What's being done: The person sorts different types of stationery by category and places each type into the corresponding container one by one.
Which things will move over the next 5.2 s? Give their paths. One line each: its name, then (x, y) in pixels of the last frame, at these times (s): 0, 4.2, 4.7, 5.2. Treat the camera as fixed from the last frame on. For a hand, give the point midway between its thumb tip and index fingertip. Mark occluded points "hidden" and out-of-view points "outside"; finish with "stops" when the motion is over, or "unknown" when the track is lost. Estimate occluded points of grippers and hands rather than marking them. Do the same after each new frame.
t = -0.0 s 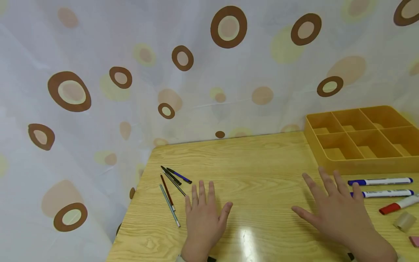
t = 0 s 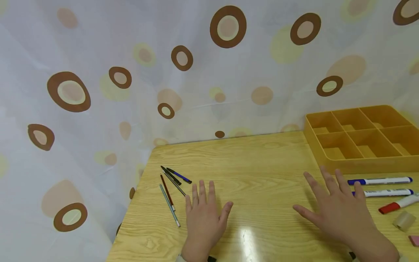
yellow six-compartment tray: (367, 140) (355, 139) (347, 140) (337, 143)
left hand: (226, 188) (319, 155) (312, 156) (301, 157)

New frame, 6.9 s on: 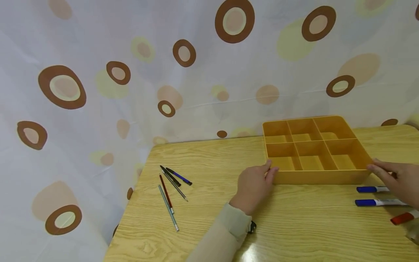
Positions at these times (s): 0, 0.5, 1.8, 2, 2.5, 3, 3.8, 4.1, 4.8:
yellow six-compartment tray: (312, 149) (302, 150) (278, 153) (273, 153) (262, 155) (261, 155) (260, 158) (261, 161) (264, 170)
left hand: (276, 163) (267, 163) (243, 166) (239, 166) (229, 168) (228, 169) (227, 173) (226, 177) (226, 186)
right hand: (370, 158) (358, 163) (325, 166) (320, 166) (307, 167) (306, 168) (307, 173) (309, 177) (312, 189)

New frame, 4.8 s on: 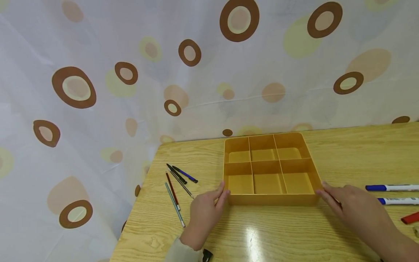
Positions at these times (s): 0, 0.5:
right hand: (318, 187) (323, 197)

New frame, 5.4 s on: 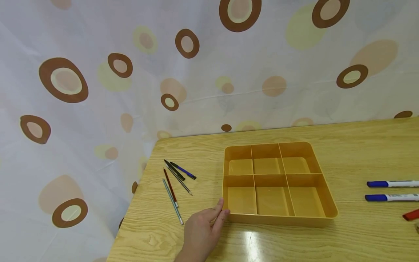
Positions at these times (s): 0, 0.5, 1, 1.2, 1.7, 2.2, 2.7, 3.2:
pink eraser: hidden hidden (388, 193) (375, 191) (337, 187) (313, 189) (305, 192) (303, 196)

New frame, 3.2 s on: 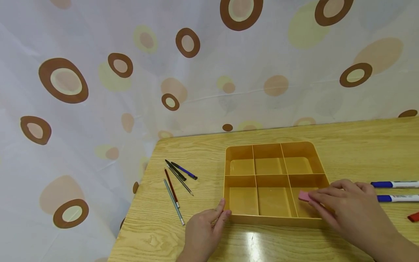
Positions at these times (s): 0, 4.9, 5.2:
pink eraser: (306, 196) (321, 210) (321, 210)
tan eraser: hidden (379, 205) (358, 202)
right hand: (308, 197) (393, 209) (367, 201)

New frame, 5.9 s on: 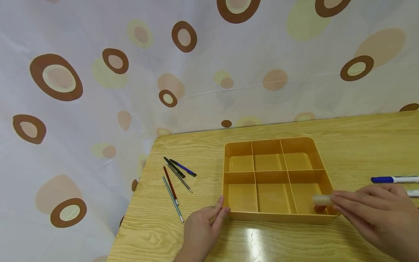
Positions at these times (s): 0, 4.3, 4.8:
tan eraser: (323, 200) (312, 209) (312, 209)

